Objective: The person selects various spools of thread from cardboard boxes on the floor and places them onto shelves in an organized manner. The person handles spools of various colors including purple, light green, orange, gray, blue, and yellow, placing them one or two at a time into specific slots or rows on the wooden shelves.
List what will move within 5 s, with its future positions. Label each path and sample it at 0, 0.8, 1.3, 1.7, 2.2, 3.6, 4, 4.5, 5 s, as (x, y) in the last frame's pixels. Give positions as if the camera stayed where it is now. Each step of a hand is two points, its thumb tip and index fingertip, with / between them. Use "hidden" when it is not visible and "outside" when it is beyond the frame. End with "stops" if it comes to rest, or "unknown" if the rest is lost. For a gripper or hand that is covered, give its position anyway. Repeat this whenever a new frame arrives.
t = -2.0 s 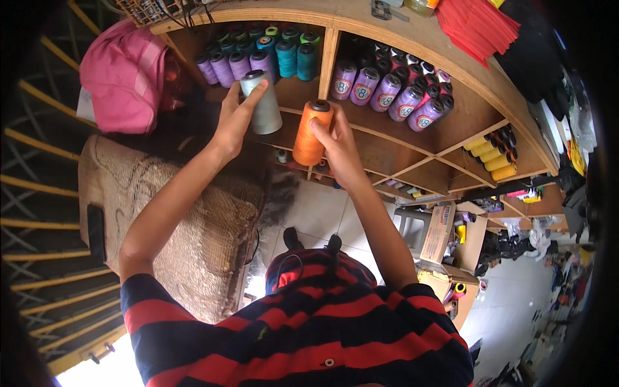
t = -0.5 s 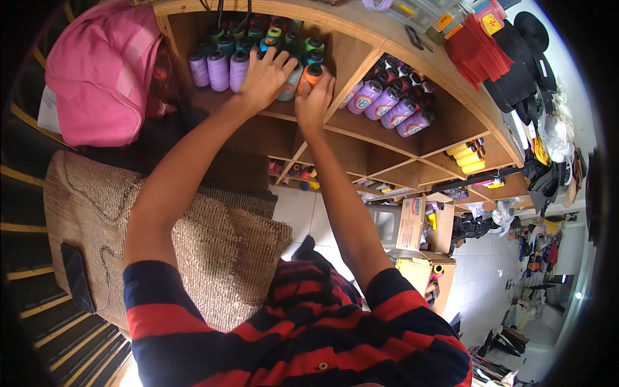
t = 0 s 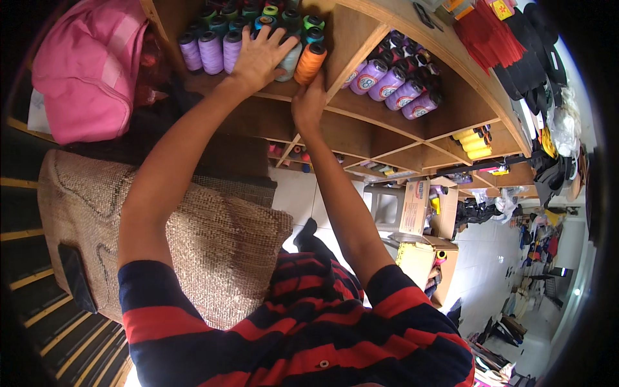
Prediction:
left hand: (280, 67)/(297, 37) (374, 115)/(373, 113) (457, 269)/(447, 271) (447, 305)/(436, 311) (438, 293)/(437, 292) (413, 252)/(420, 249) (409, 273)/(409, 275) (402, 272)/(398, 277) (394, 273)/(391, 276)
right hand: (304, 85)/(318, 68) (377, 158)/(381, 145) (442, 297)/(439, 289) (417, 353)/(416, 346) (407, 355)/(411, 352) (427, 304)/(430, 301) (408, 290)/(411, 285) (428, 307)/(431, 305) (427, 308)/(429, 308)

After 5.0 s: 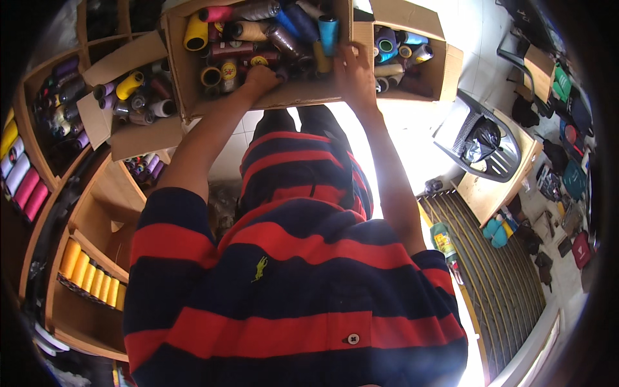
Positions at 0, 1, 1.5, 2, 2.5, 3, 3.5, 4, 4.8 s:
pale mint thread spool: (193, 331) (193, 331) (193, 331) (193, 331) (191, 329) (196, 327) (211, 328) (212, 329) (194, 322)
purple thread spool: (280, 74) (263, 215) (260, 311) (244, 329) (217, 324) (205, 343) (195, 332) stops
left hand: (268, 81)/(275, 80) (239, 224)/(223, 199) (244, 322)/(237, 308) (230, 341)/(225, 337) (193, 326)/(187, 332) (197, 326)/(192, 331) (210, 326)/(205, 331) (210, 327)/(206, 330) (198, 340)/(194, 343)
right hand: (337, 61)/(339, 48) (289, 217)/(254, 183) (257, 313)/(245, 304) (235, 333)/(229, 325) (215, 325)/(204, 321) (205, 338)/(197, 344) (191, 328)/(188, 334) (186, 326)/(182, 334) (200, 319)/(188, 318)

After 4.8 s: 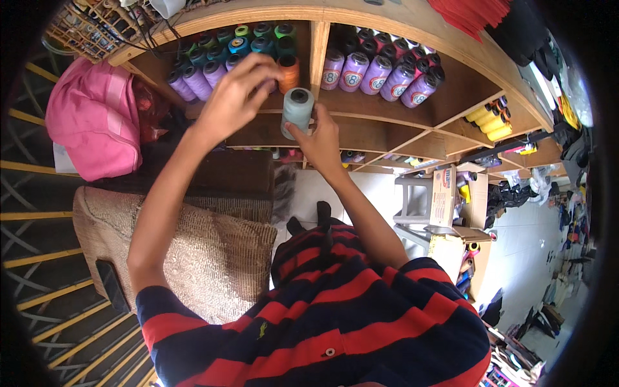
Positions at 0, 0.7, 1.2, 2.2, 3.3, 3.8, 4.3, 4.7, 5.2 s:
pale mint thread spool: (297, 113) (306, 118) (283, 83) (285, 73) stops
orange thread spool: (288, 74) (292, 85) (249, 131) (255, 134) (267, 8) (288, 7) hidden hidden hidden
left hand: (268, 88)/(282, 77) (286, 90)/(291, 70) (245, 134)/(238, 119) (251, 138)/(243, 122) (246, 88)/(244, 76) (263, 106)/(261, 99) (265, 109)/(264, 101) (230, 57)/(236, 58) (234, 3)/outside
right hand: (288, 126)/(307, 104) (297, 128)/(317, 113) (278, 97)/(296, 74) (286, 110)/(295, 89) outside outside outside outside outside

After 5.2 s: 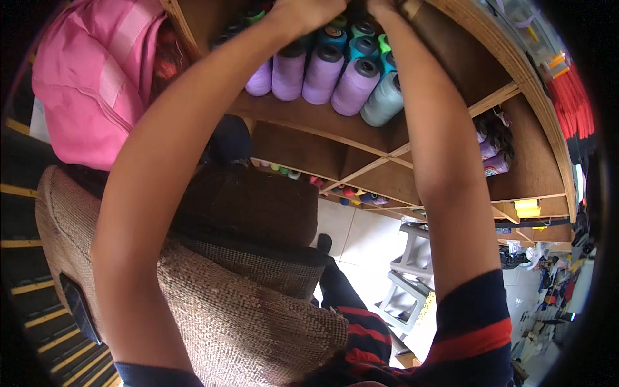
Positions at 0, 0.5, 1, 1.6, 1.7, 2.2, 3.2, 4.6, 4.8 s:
left hand: outside outside outside outside outside outside outside (458, 361)/(455, 349) (450, 372)/(443, 366)
right hand: outside outside (380, 6)/(401, 5) outside outside outside outside (447, 364)/(452, 357) (433, 379)/(438, 375)

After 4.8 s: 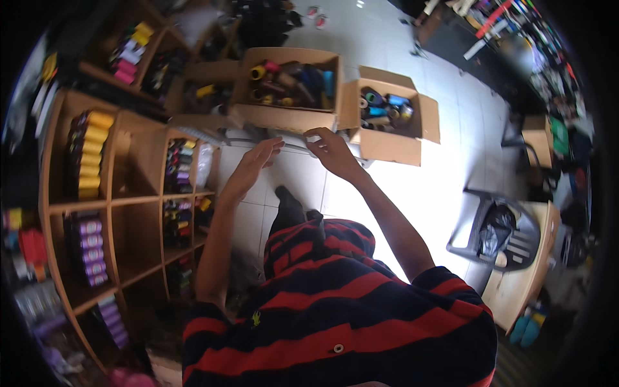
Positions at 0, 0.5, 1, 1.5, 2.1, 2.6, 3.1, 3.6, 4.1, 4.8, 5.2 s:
gray thread spool: hidden hidden hidden hidden (395, 110) (343, 123) (344, 128) (322, 132) (275, 156) (163, 260) (119, 308)
pale mint thread spool: hidden hidden hidden hidden hidden hidden hidden (369, 139) (354, 105) (161, 222) (112, 276)
left hand: (268, 145)/(280, 141) (317, 102)/(319, 107) (358, 109)/(357, 112) (355, 140)/(353, 132) (364, 129)/(360, 121) (345, 113)/(337, 118) (339, 117)/(342, 122) (316, 122)/(322, 125) (266, 146)/(275, 146) (146, 271)/(156, 248) (109, 322)/(113, 301)
right hand: (309, 146)/(308, 135) (375, 120)/(376, 114) (391, 135)/(385, 131) (363, 141)/(361, 137) (408, 113)/(400, 116) (357, 142)/(354, 141) (357, 142)/(356, 139) (372, 141)/(369, 132) (352, 108)/(348, 104) (156, 218)/(143, 206) (99, 274)/(104, 276)

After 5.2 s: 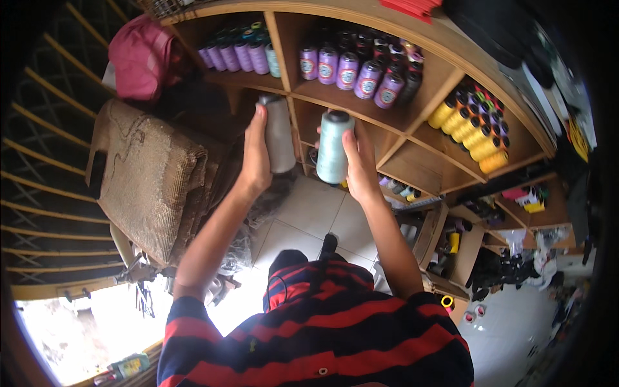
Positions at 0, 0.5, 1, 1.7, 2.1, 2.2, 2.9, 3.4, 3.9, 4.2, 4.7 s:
gray thread spool: (278, 134) (232, 63) (232, 49) (222, 50) (218, 51) (219, 51) (221, 53) (221, 52) (252, 26) (282, 18) hidden
pale mint thread spool: (334, 147) (260, 64) (265, 24) (286, 14) (292, 15) (294, 14) hidden hidden hidden hidden hidden
left hand: (256, 106)/(289, 118) (220, 41)/(237, 47) (219, 33)/(236, 37) (206, 33)/(228, 39) (203, 33)/(225, 38) (204, 33)/(226, 39) (207, 35)/(230, 42) (204, 39)/(225, 40) (193, 37)/(222, 37) (204, 35)/(230, 35) (215, 39)/(229, 39)
right hand: (346, 128)/(333, 118) (255, 43)/(260, 45) (263, 2)/outside outside outside outside outside (256, 7)/(264, 2) (245, 9)/(254, 9) outside outside

